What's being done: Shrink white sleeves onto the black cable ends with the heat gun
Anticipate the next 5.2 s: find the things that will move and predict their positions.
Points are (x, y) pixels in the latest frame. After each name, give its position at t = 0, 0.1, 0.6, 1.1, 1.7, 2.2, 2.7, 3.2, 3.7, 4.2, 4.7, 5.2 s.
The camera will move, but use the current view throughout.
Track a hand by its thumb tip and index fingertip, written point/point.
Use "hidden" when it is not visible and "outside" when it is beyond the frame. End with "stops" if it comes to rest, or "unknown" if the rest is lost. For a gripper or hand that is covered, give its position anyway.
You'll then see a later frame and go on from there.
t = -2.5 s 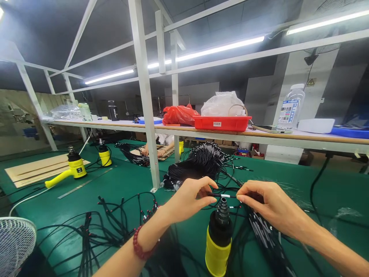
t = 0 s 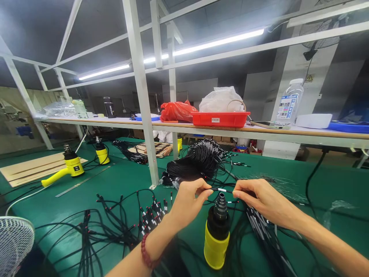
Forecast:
left hand: (212, 190)/(213, 193) (212, 190)/(213, 193) (214, 191)/(214, 192) (214, 191)/(214, 191) (214, 185)/(210, 200) (214, 188)/(212, 195) (213, 186)/(210, 198) (214, 186)/(211, 189) (214, 186)/(210, 201) (215, 188)/(213, 192) stops

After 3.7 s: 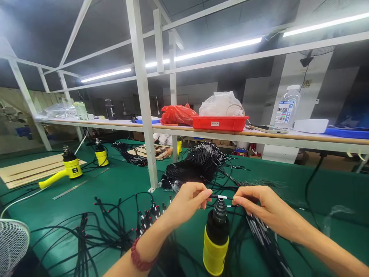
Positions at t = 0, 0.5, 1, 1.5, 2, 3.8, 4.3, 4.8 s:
black cable with white sleeve: (222, 197) (222, 193) (223, 194) (223, 194) (223, 192) hidden hidden (163, 217)
black cable with white sleeve: hidden hidden hidden hidden hidden hidden (273, 230) (292, 205)
left hand: (214, 189)/(209, 205) (214, 191)/(212, 195) (214, 194)/(214, 195) (214, 191)/(213, 197) (214, 190)/(212, 193) unknown
right hand: (233, 196)/(240, 211) (232, 193)/(239, 205) (234, 195)/(241, 205) (234, 194)/(241, 207) (233, 194)/(241, 204) (282, 193)/(284, 193) (271, 228)/(274, 228) (285, 193)/(284, 199)

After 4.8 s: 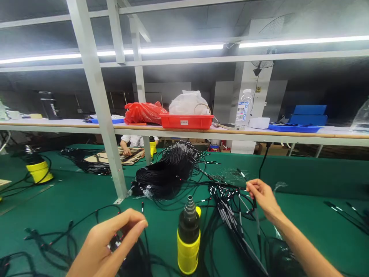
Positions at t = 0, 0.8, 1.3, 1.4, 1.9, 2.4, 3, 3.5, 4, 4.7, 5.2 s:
black cable with white sleeve: (249, 192) (194, 221) (188, 200) (188, 199) (188, 197) (189, 197) (189, 198) (189, 198) (189, 196) stops
left hand: (149, 222)/(145, 229) (184, 216)/(176, 226) (181, 199)/(174, 207) (181, 198)/(175, 204) (182, 196)/(176, 203) (183, 197)/(177, 204) (183, 197)/(176, 204) (181, 197)/(178, 204) (181, 196)/(178, 203) (180, 194)/(180, 198) (181, 197)/(184, 193)
right hand: (244, 183)/(243, 188) (204, 214)/(211, 223) (197, 196)/(205, 205) (197, 194)/(203, 203) (196, 193)/(202, 201) (198, 194)/(204, 202) (198, 195)/(204, 204) (198, 196)/(204, 205) (198, 195)/(203, 204) (198, 196)/(206, 208) (197, 195)/(203, 206)

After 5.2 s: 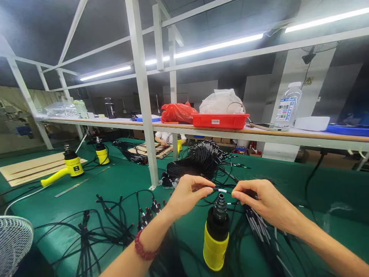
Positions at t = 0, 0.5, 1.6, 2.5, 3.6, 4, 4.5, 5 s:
left hand: (215, 190)/(218, 188) (214, 189)/(220, 189) (213, 188)/(215, 193) (211, 192)/(217, 188) (211, 185)/(204, 201) (211, 189)/(212, 189) (213, 183)/(211, 204) (213, 192)/(213, 195)

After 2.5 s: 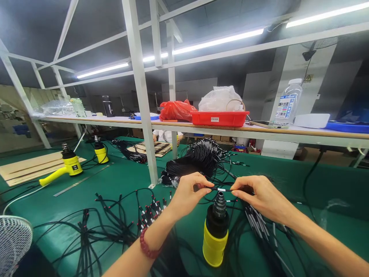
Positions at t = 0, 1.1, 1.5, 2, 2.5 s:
left hand: (210, 190)/(216, 186) (210, 183)/(203, 199) (210, 187)/(211, 187) (212, 181)/(210, 202) (212, 190)/(212, 193)
right hand: (232, 190)/(234, 198) (231, 188)/(239, 206) (232, 190)/(239, 201) (233, 190)/(239, 202) (231, 190)/(235, 199)

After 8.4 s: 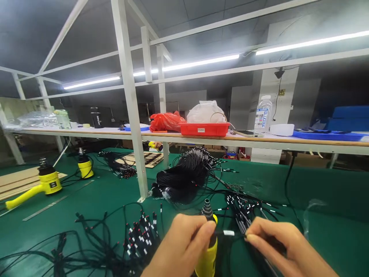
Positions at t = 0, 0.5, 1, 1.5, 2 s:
black cable with white sleeve: (229, 232) (210, 202) (208, 201) stops
left hand: (212, 224)/(202, 254) (200, 196)/(195, 210) (199, 192)/(192, 214) (201, 196)/(196, 202) (198, 193)/(193, 210)
right hand: (246, 236)/(255, 255) (218, 200)/(227, 214) (217, 197)/(221, 212) (217, 197)/(222, 207) (216, 196)/(226, 211)

